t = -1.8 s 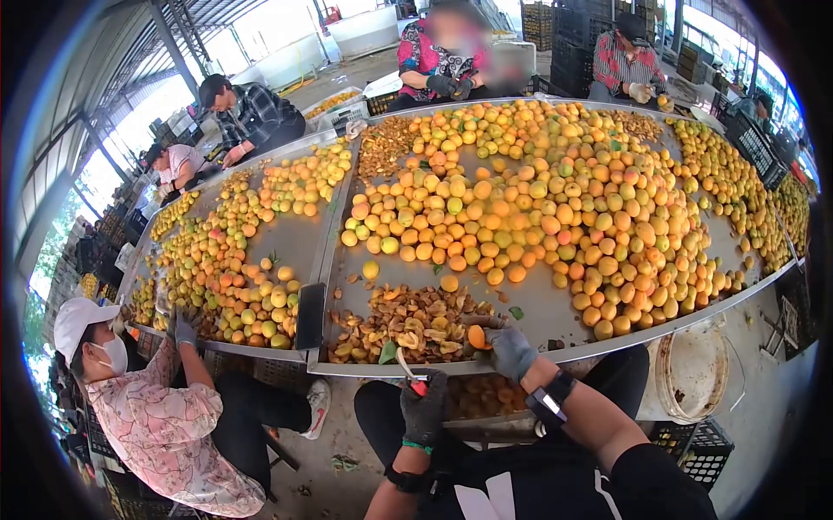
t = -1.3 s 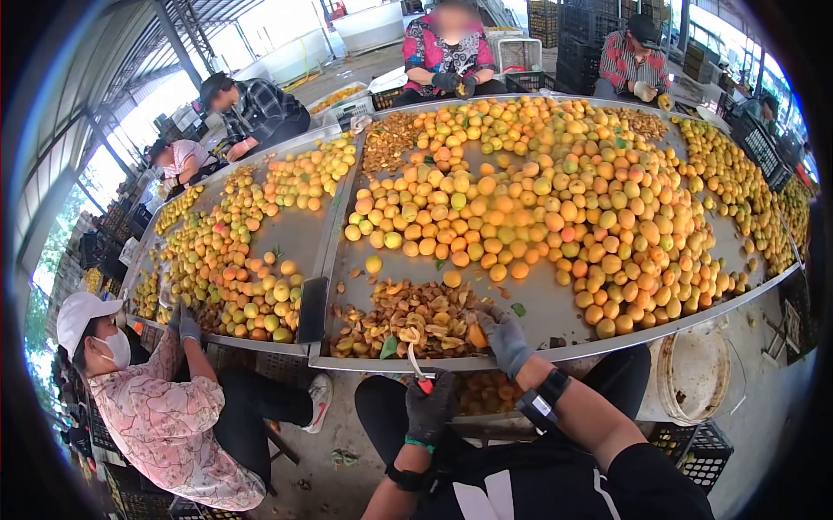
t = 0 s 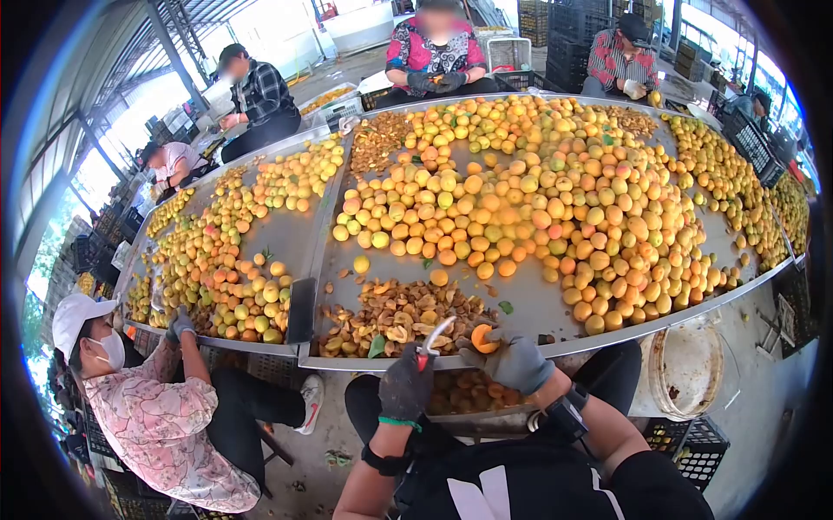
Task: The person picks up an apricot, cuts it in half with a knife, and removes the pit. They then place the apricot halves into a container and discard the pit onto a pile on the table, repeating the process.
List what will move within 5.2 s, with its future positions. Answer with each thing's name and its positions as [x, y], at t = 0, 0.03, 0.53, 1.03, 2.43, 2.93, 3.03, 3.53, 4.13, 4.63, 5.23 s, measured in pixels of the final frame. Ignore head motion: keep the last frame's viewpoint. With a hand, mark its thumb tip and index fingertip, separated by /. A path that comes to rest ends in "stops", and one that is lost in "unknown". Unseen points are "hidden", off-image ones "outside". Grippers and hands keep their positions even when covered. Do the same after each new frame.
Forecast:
curved knife with red handle: [426, 350] [429, 353] [462, 363] [465, 363] [464, 385] [475, 397] [478, 400] [482, 395] [474, 396] [463, 400] [463, 396]
orange apricot: [484, 338] [485, 338] [483, 347] [486, 346] [518, 387] [503, 383] [502, 386] [513, 381] hidden hidden hidden
left hand: [429, 359]/[418, 354] [433, 362]/[421, 357] [448, 376]/[447, 362] [447, 376]/[446, 364] [460, 394]/[454, 388] [473, 404]/[467, 395] [472, 406]/[470, 399] [474, 400]/[476, 400] [482, 404]/[468, 398] [484, 381]/[477, 372] [475, 411]/[471, 399]
right hand: [492, 334]/[475, 323] [494, 335]/[476, 324] [490, 354]/[473, 337] [489, 354]/[484, 328] [529, 403]/[511, 369] [512, 399]/[496, 369] [510, 402]/[494, 374] [513, 397]/[505, 374] [543, 267]/[541, 253] [541, 245]/[538, 231] [523, 252]/[525, 235]

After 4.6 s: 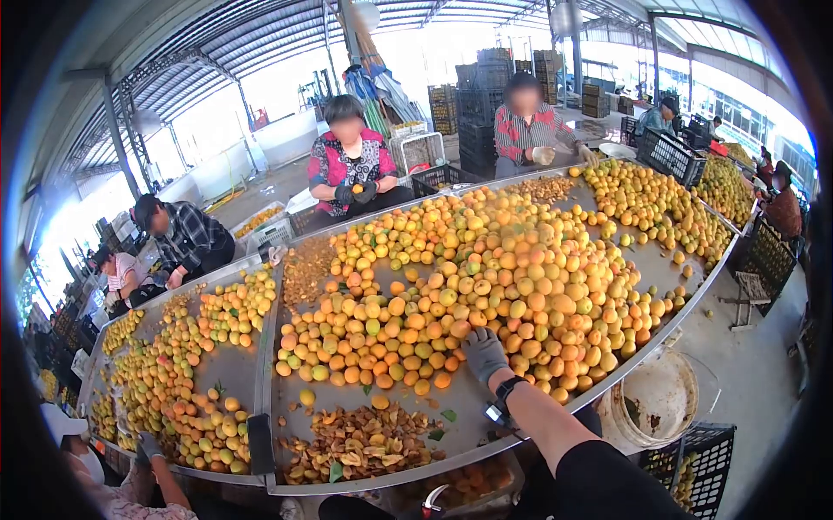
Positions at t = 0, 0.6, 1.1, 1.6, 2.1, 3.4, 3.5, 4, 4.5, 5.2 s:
curved knife with red handle: [429, 503] [426, 501] [440, 493] [443, 506] [423, 498] [419, 500] [427, 497] [451, 502] [455, 499] [436, 507]
red-blushed apricot: hidden hidden [463, 499] [463, 512] [456, 478] [470, 491] [467, 493] [466, 497] [465, 498] [475, 476]
left hand: [444, 484]/[436, 476] [440, 511]/[434, 502] [449, 502]/[442, 486] [450, 514]/[445, 499] [436, 513]/[432, 506] [438, 508]/[428, 501] [441, 504]/[428, 498] [447, 510]/[439, 500] [451, 511]/[447, 501] [452, 515]/[428, 488]
right hand: [470, 351]/[464, 338] [452, 363]/[451, 346] [454, 494]/[445, 488] outside/[441, 504] [469, 459]/[443, 472] [469, 506]/[458, 482] [464, 509]/[454, 485] [456, 515]/[450, 489] [458, 506]/[452, 487] [475, 497]/[463, 468]

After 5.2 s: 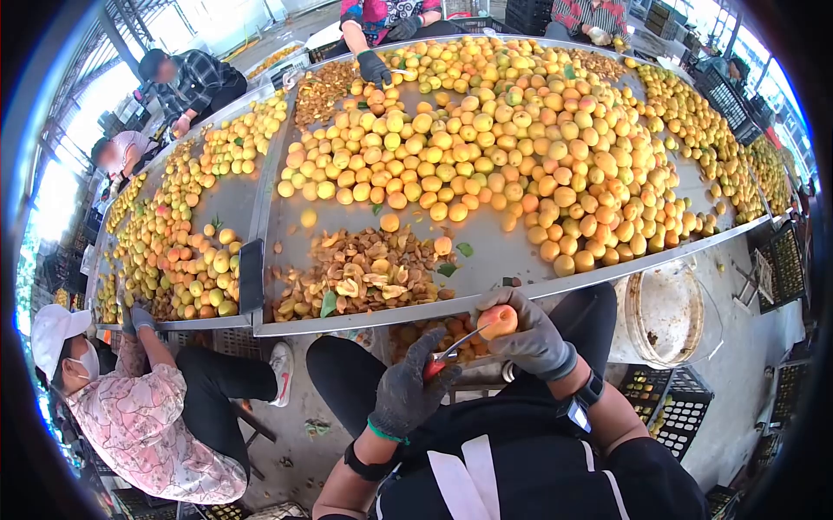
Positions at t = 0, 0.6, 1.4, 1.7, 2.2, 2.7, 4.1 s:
curved knife with red handle: [441, 357] [441, 353] [442, 361] [438, 349] [442, 329] [439, 325] [437, 320]
red-blushed apricot: [497, 321] [484, 323] [482, 334] [470, 328] [458, 313] stops
left hand: [457, 372]/[435, 330] [452, 367]/[436, 350] [442, 367]/[434, 355] [437, 356]/[432, 342] [444, 343]/[430, 329] [433, 342]/[427, 324] [431, 333]/[432, 319]
right hand: [493, 352]/[484, 308] [488, 337]/[473, 303] [468, 363]/[464, 325] [452, 355]/[455, 316] [462, 312]/[449, 297] [466, 305]/[448, 301] [466, 301]/[445, 301]

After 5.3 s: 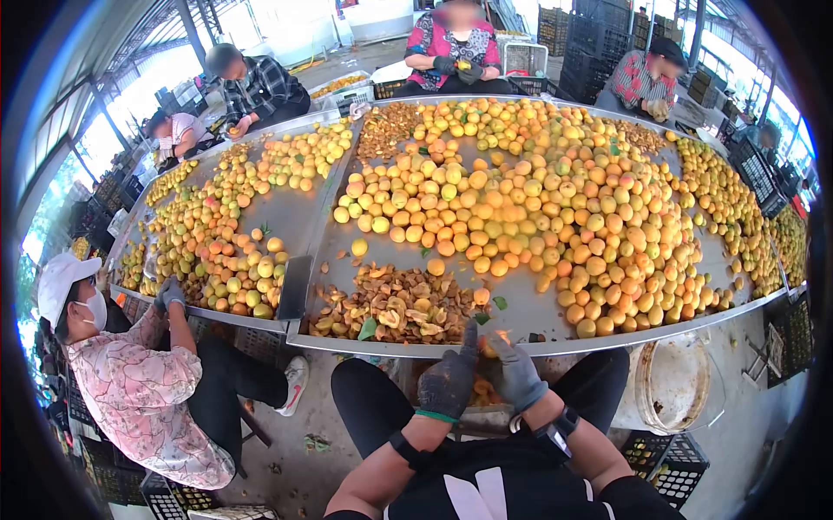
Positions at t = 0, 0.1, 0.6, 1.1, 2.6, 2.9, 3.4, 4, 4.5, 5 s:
curved knife with red handle: hidden hidden [470, 329] [436, 324] [395, 360] [384, 371] [405, 364] [409, 354] [387, 355] [391, 362]
red-blushed apricot: [493, 343] [498, 342] [496, 342] [519, 338] [474, 332] [474, 333] [523, 392] [467, 421] [470, 391] [465, 402]
red-blushed apricot half: hidden hidden [478, 315] [487, 299] stops
left hand: [465, 363]/[468, 327] [466, 361]/[473, 324] [468, 346]/[464, 309] [459, 348]/[455, 322] [422, 373]/[421, 350] [410, 386]/[407, 360] [430, 378]/[429, 353] [443, 367]/[446, 343] [416, 349]/[422, 338] [420, 353]/[426, 343]
right hand: [495, 341]/[484, 337] [496, 336]/[483, 339] [487, 341]/[481, 330] [528, 331]/[507, 325] [485, 335]/[479, 317] [485, 333]/[473, 319] [517, 393]/[513, 383] [458, 403]/[441, 419] [482, 377]/[467, 373] [472, 386]/[454, 382]

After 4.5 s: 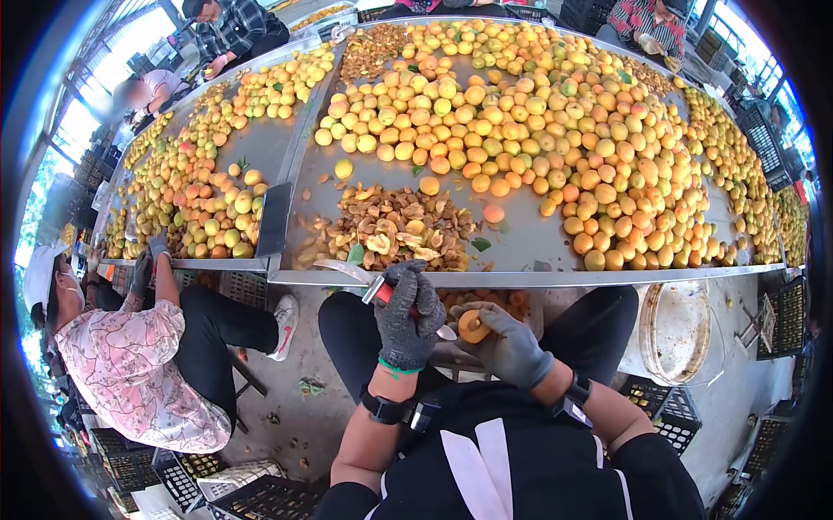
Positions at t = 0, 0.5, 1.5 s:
curved knife with red handle: [375, 286] [380, 294] [404, 298]
red-blushed apricot: [472, 326] [468, 340] [458, 346]
left hand: [409, 278]/[416, 264] [414, 281]/[422, 269] [452, 294]/[451, 284]
right hand: [487, 310]/[469, 306] [476, 321]/[455, 316] [464, 321]/[444, 324]

